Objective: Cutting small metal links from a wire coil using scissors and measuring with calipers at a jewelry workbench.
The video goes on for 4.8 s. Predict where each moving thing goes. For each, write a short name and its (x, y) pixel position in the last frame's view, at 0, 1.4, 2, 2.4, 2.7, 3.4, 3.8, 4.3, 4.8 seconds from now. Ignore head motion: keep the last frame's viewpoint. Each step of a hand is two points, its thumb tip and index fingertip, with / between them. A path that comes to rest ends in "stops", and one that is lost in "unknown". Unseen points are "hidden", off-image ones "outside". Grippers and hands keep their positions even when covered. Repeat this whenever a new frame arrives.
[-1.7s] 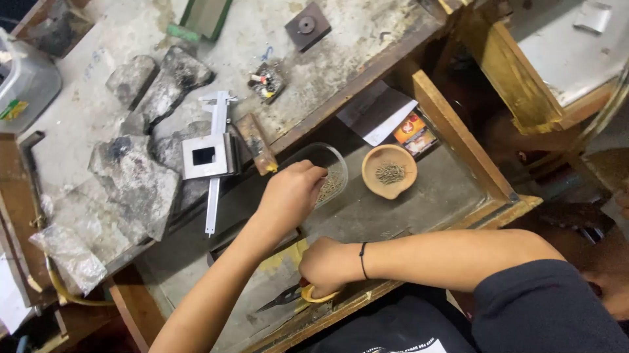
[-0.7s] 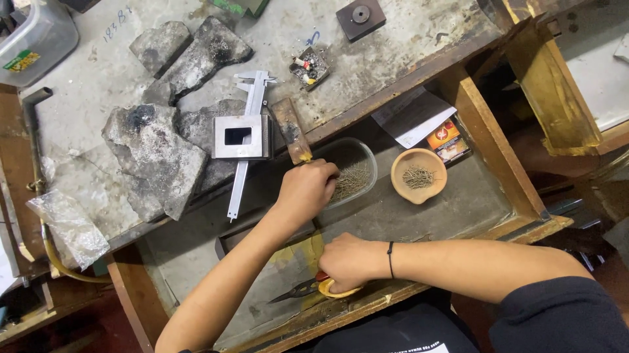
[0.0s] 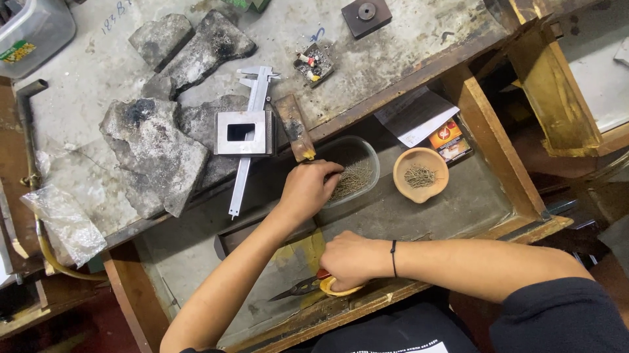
scissors with orange and red handles: (314, 284) (315, 284) (315, 284) (318, 282) (370, 251) (361, 139) (360, 141) (354, 154) (357, 146)
left hand: (339, 177)/(342, 170) (342, 180)/(347, 176) (343, 179)/(347, 174) (337, 171)/(345, 166) (338, 174)/(345, 169) (340, 175)/(344, 163) (340, 180)/(339, 148) (338, 177)/(339, 145) (341, 183)/(342, 144)
right hand: (335, 287)/(345, 269) (334, 287)/(342, 270) (334, 288)/(344, 270) (339, 284)/(341, 267) (399, 259)/(387, 244) (349, 166)/(357, 160) (349, 170)/(355, 164) (350, 175)/(351, 167) (348, 176)/(352, 168)

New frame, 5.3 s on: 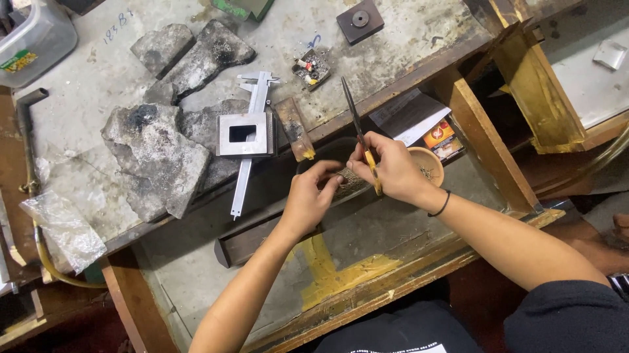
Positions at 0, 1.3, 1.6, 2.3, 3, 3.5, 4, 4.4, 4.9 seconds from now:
scissors with orange and red handles: (363, 141) (351, 135) (317, 185) (190, 260) outside hidden hidden hidden hidden
scissors with pale yellow and red handles: hidden (140, 207) (140, 207) (140, 207) (148, 199) (165, 195) (363, 130) (376, 129) (372, 128)
left hand: (341, 177)/(343, 162) (346, 217)/(336, 181) (293, 292)/(296, 290) (62, 318)/(75, 292) outside outside (331, 240)/(331, 233) (333, 185)/(336, 184) (328, 182)/(333, 174)
right hand: (351, 166)/(356, 160) (361, 162)/(359, 140) (315, 212)/(308, 187) (165, 318)/(167, 279) (194, 195)/(169, 182) (194, 207)/(205, 175) (349, 147)/(354, 130) (368, 140)/(381, 133) (367, 137)/(379, 131)

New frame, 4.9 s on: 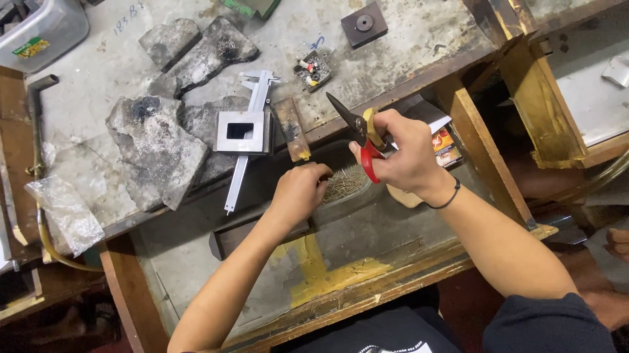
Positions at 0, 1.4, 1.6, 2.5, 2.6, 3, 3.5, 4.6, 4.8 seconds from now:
scissors with pale yellow and red handles: (364, 134) (343, 166) (335, 181) (337, 184) (335, 184) (345, 167) (358, 143) stops
right hand: (359, 143)/(371, 138) (323, 183)/(332, 160) (316, 196)/(325, 172) (314, 189)/(328, 180) (312, 192)/(326, 178) (327, 182)/(334, 165) (333, 173)/(343, 155) (330, 176)/(339, 159) (328, 176)/(338, 157)

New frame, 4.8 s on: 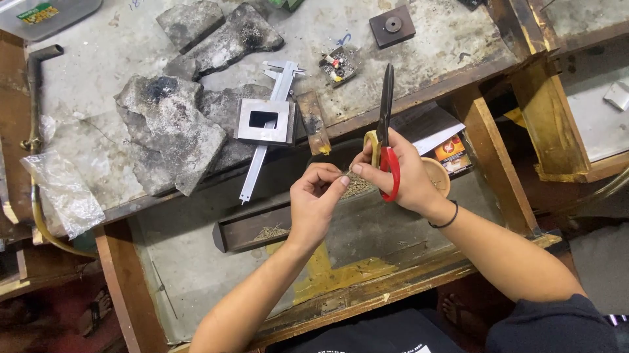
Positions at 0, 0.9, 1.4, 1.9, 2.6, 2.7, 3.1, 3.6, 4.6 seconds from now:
scissors with pale yellow and red handles: (383, 140) (367, 161) (378, 182) (374, 195) (369, 197) (367, 198) (366, 199) (364, 203) (308, 229)
small thin metal wire pieces: (348, 175) (247, 214) (244, 208) stops
left hand: (347, 178)/(343, 179) (247, 221)/(247, 224) (245, 214)/(243, 219) (242, 213)/(242, 216) (242, 211)/(241, 215) (242, 212)/(241, 214) (243, 211)/(243, 213) stops
right hand: (352, 171)/(363, 153) (346, 178)/(352, 161) (351, 195)/(360, 185) (350, 206)/(361, 195) (344, 206)/(355, 196) (342, 208)/(354, 196) (342, 208)/(353, 198) (341, 220)/(351, 205) (304, 247)/(314, 239)

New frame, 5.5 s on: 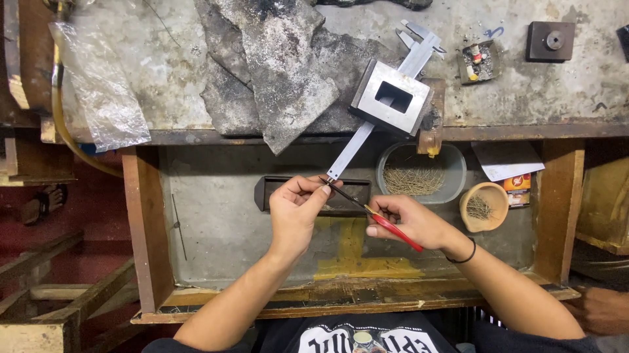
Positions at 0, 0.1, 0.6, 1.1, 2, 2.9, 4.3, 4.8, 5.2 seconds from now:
scissors with pale yellow and red handles: (374, 214) (374, 215) (370, 232) (366, 241) (354, 241) (373, 275) (364, 281) (363, 276) (364, 272)
small thin metal wire pieces: (329, 182) (329, 182) (330, 203) (328, 212) (320, 218) hidden hidden hidden hidden
left hand: (329, 188)/(327, 188) (329, 187)/(327, 188) (329, 207)/(325, 211) (327, 214)/(322, 218) (318, 227)/(315, 231) (475, 244)/(479, 239) (406, 177)/(409, 180) (415, 180)/(421, 183) (427, 180)/(434, 176)
right hand: (365, 232)/(376, 226) (366, 232)/(376, 227) (364, 250)/(382, 246) (366, 255)/(378, 252) (353, 255)/(373, 254) (369, 272)/(366, 251) (376, 289)/(388, 274) (376, 283)/(391, 271) (378, 279)/(393, 269)

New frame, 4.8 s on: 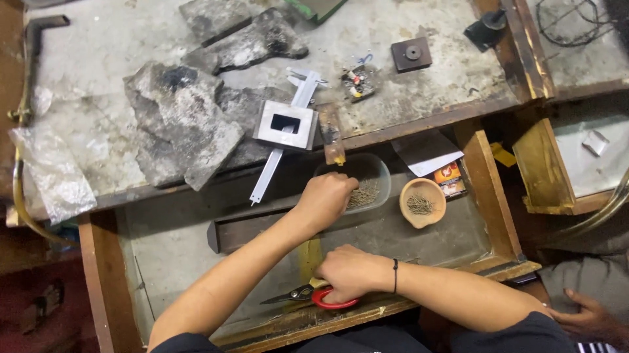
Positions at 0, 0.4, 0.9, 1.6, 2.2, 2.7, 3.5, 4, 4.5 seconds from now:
scissors with pale yellow and red handles: (313, 293) (313, 289) (382, 235) (378, 188) (384, 176) (377, 177) (383, 171) (387, 169) (389, 167)
left hand: (341, 192)/(348, 194) (347, 189)/(355, 184) (345, 185)/(353, 182) (351, 191)/(349, 172) (360, 185)/(355, 171) (357, 182)/(356, 171) (362, 192)/(359, 172) (362, 190)/(361, 165) (359, 187)/(369, 173)
right hand: (327, 297)/(340, 283) (329, 294)/(341, 280) (387, 246)/(381, 234) (367, 194)/(374, 186) (364, 192)/(371, 182) (364, 190)/(373, 182) (365, 186)/(370, 177) stops

